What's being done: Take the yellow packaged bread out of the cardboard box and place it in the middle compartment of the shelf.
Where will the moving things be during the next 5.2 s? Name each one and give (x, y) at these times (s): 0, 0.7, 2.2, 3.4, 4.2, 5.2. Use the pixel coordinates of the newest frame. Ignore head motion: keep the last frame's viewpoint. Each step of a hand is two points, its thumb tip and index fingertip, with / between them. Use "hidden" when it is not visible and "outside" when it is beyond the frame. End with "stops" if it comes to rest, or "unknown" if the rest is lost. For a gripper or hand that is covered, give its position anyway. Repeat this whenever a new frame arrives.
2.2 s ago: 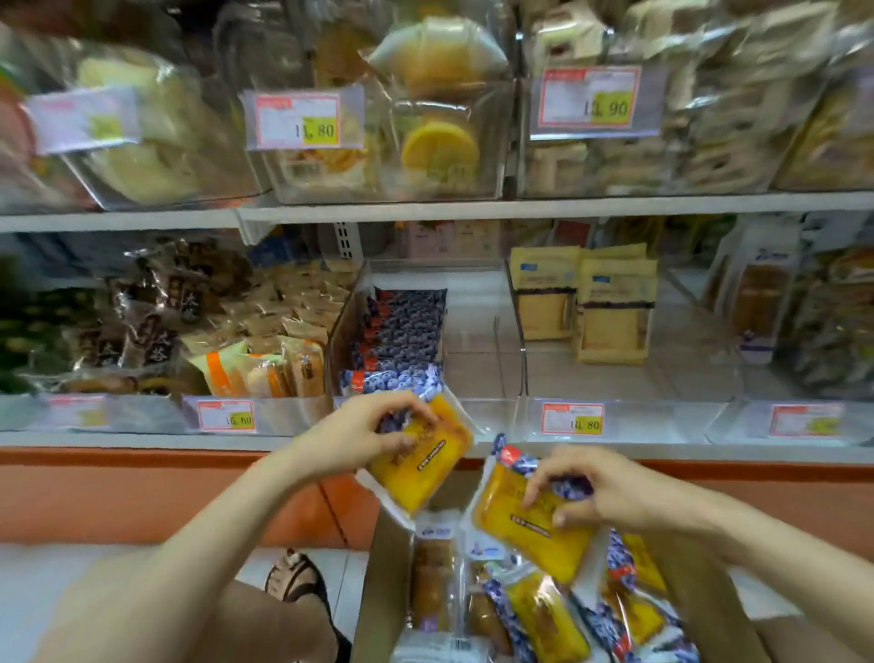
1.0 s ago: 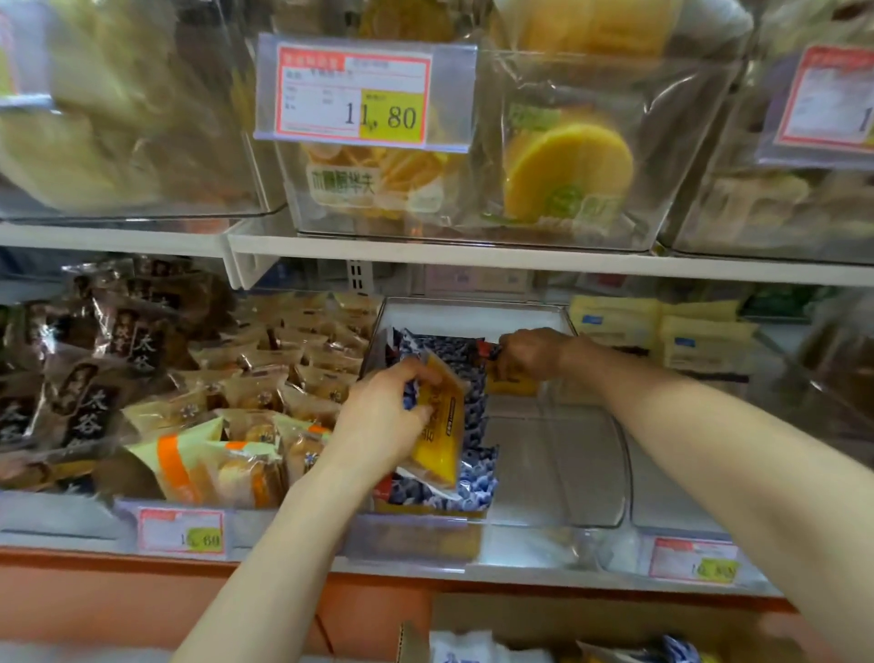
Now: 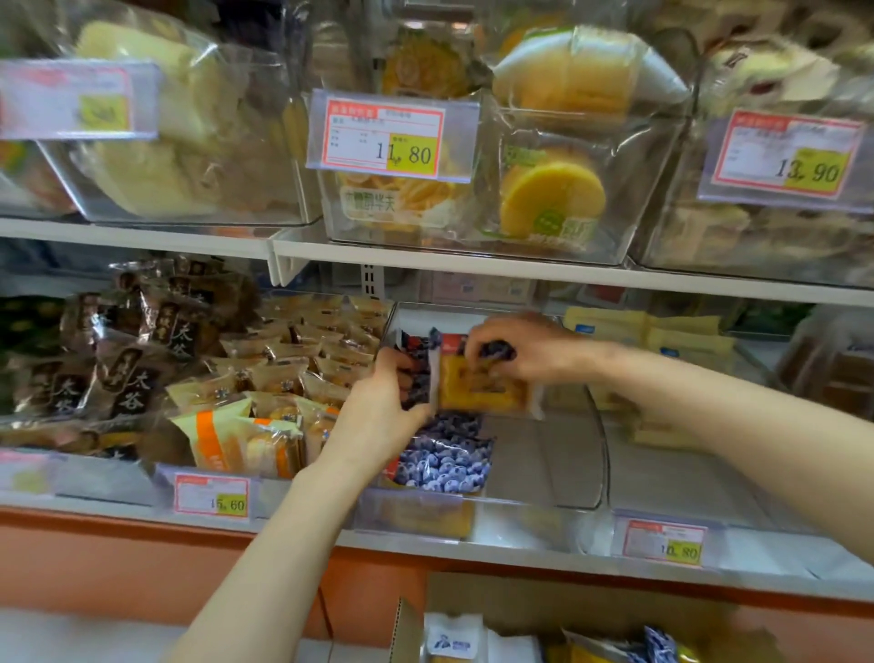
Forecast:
yellow bread packet with blueberry trim: (481, 377) (516, 355) (511, 384) stops
left hand: (430, 402)/(408, 360) (453, 456)/(454, 425) (456, 457)/(457, 427) outside outside outside
right hand: (487, 376)/(472, 371) (522, 327)/(505, 336) (515, 394)/(480, 380) outside outside outside

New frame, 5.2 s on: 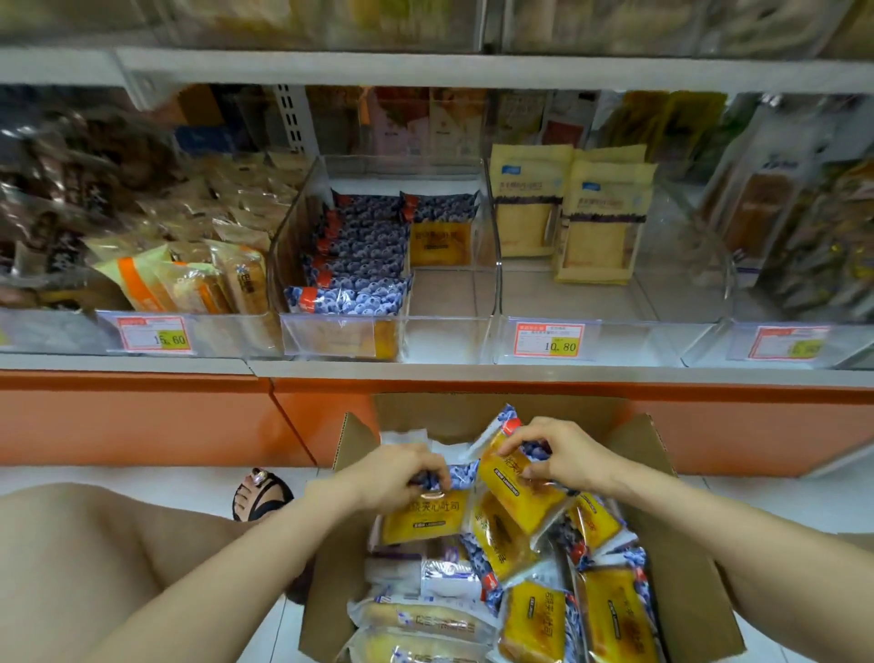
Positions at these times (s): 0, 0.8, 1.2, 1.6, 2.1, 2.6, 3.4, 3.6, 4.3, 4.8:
yellow bread packet with blueberry trim: (519, 481) (446, 189) (443, 238) (435, 236) (437, 250) (439, 240) hidden hidden hidden hidden
yellow bread packet with blueberry trim: (426, 509) (332, 256) (328, 263) (328, 261) (333, 259) (338, 259) (355, 279) (354, 282) (438, 257) (439, 266)
left hand: (421, 482)/(450, 479) (312, 233)/(331, 209) (305, 238)/(327, 215) (314, 233)/(327, 213) (317, 235)/(334, 216) (320, 236)/(339, 215) (343, 241)/(305, 202) (341, 241)/(309, 212) (376, 302)/(372, 267) (373, 298)/(370, 268)
right hand: (517, 474)/(496, 453) (448, 173)/(416, 174) (441, 226)/(415, 236) (435, 212)/(416, 219) (449, 257)/(434, 263) (445, 259)/(425, 261) (358, 270)/(352, 220) (356, 283)/(340, 241) (434, 247)/(415, 233) (441, 267)/(426, 270)

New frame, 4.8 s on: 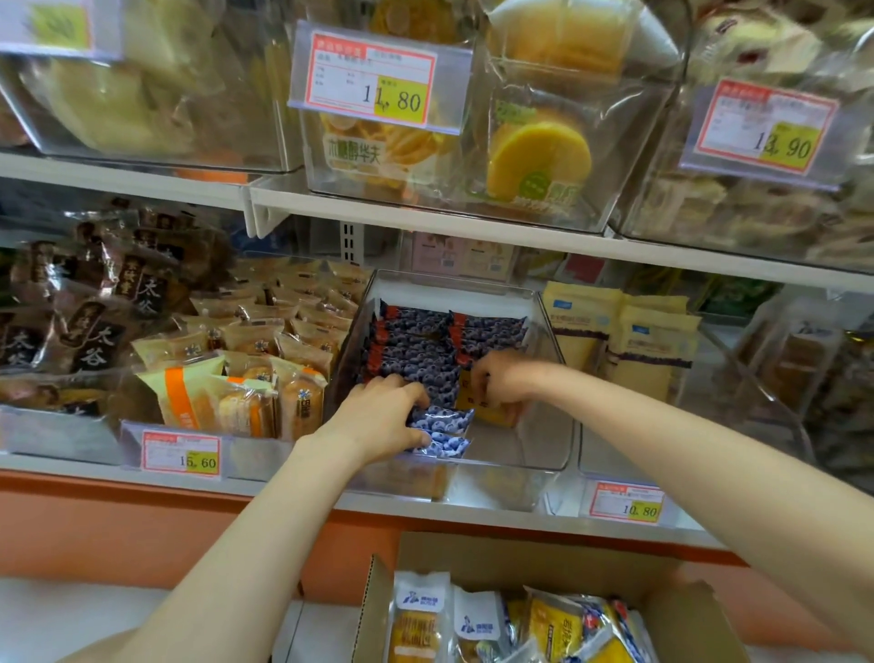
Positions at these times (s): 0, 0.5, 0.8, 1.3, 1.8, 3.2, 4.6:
yellow bread packet with blueberry trim: hidden hidden outside outside outside outside (514, 418)
yellow bread packet with blueberry trim: hidden hidden outside outside outside outside (671, 401)
left hand: (433, 431)/(429, 394) (435, 433)/(433, 398) (461, 423)/(459, 388) outside outside (493, 605)/(530, 557) (483, 393)/(498, 407)
right hand: (495, 395)/(476, 395) (491, 407)/(470, 400) (524, 417)/(498, 378) outside/(596, 620) outside/(603, 620) outside/(546, 638) (641, 412)/(647, 362)

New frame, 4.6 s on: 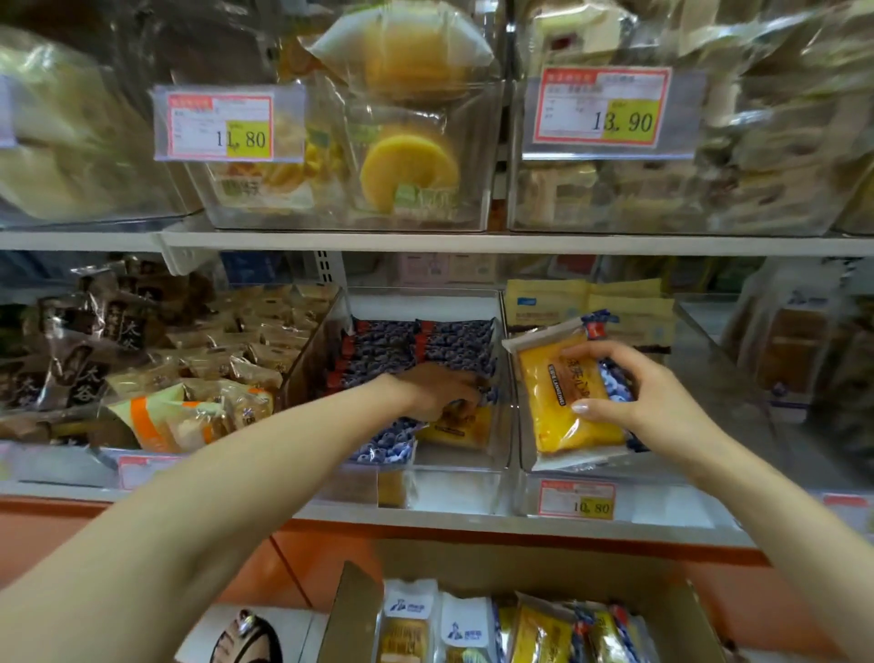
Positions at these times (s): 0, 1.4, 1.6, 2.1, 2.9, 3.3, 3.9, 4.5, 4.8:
yellow bread packet with blueberry trim: (574, 394) (455, 403) (460, 432) (454, 430) (459, 436) (451, 437) stops
left hand: (444, 398)/(461, 411) (369, 420)/(375, 396) (366, 425)/(376, 398) (361, 425)/(375, 403) (398, 444)/(401, 412) (396, 424)/(405, 405) outside outside outside
right hand: (568, 406)/(565, 354) (462, 409)/(421, 402) (463, 449)/(424, 411) (466, 399)/(421, 400) (455, 453)/(424, 434) (444, 435)/(425, 418) outside outside outside

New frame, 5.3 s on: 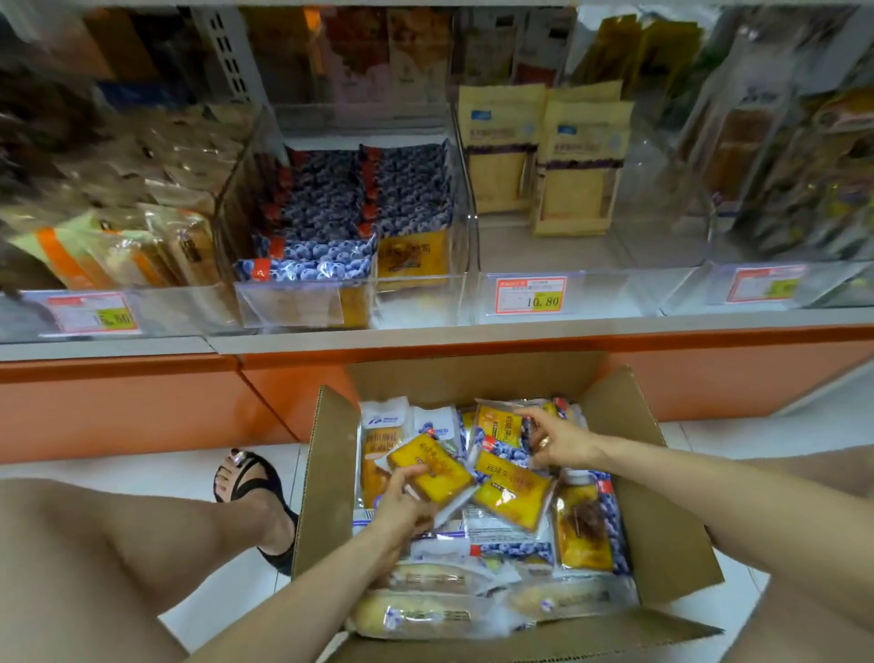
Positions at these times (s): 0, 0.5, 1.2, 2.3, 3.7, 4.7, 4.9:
yellow bread packet with blueberry trim: (512, 488) (511, 499) (513, 496) (380, 144) (383, 283) stops
yellow bread packet with blueberry trim: (430, 472) (437, 496) (430, 501) (270, 174) (275, 166) (404, 219) (406, 233)
left hand: (435, 513)/(433, 472) (432, 486)/(425, 433) (416, 479)/(434, 462) (277, 189)/(263, 134) (277, 171)/(265, 115) (329, 255)/(325, 250) (310, 243)/(313, 242)
right hand: (529, 465)/(511, 409) (527, 499)/(500, 435) (531, 485)/(497, 474) (438, 181)/(399, 148) (420, 188)/(378, 165) (411, 210)/(373, 159) (414, 220)/(366, 175)

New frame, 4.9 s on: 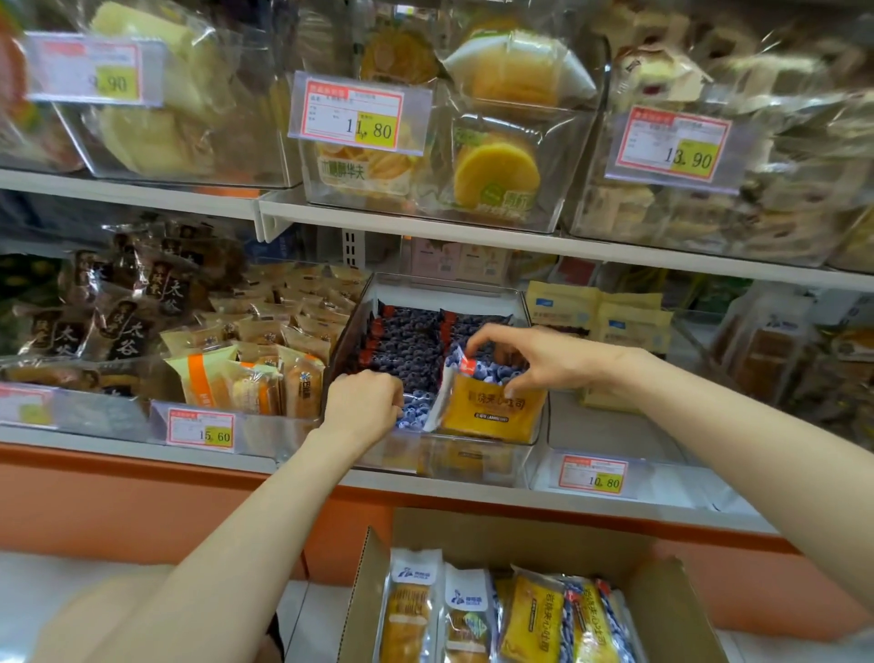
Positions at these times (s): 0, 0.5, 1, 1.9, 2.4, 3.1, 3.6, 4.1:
yellow bread packet with blueberry trim: (489, 402) (479, 440) (478, 441) (487, 454) stops
yellow bread packet with blueberry trim: (534, 621) (534, 621) (534, 621) (534, 621) (521, 618) (526, 661) (472, 652) (470, 640)
yellow bread packet with blueberry trim: (594, 625) (594, 625) (594, 625) (594, 625) (594, 625) (594, 625) (583, 622) (564, 632)
left hand: (398, 392)/(399, 391) (438, 419)/(437, 389) (459, 420)/(450, 399) (488, 475)/(490, 465) (476, 653)/(486, 648) (498, 636)/(512, 613) (457, 626)/(475, 613) (459, 609)/(480, 601)
right hand: (497, 392)/(464, 350) (481, 424)/(444, 397) (501, 429)/(483, 407) (542, 568)/(527, 549) (529, 632)/(547, 579) (542, 646)/(526, 614) (579, 645)/(572, 600) (576, 630)/(559, 597)

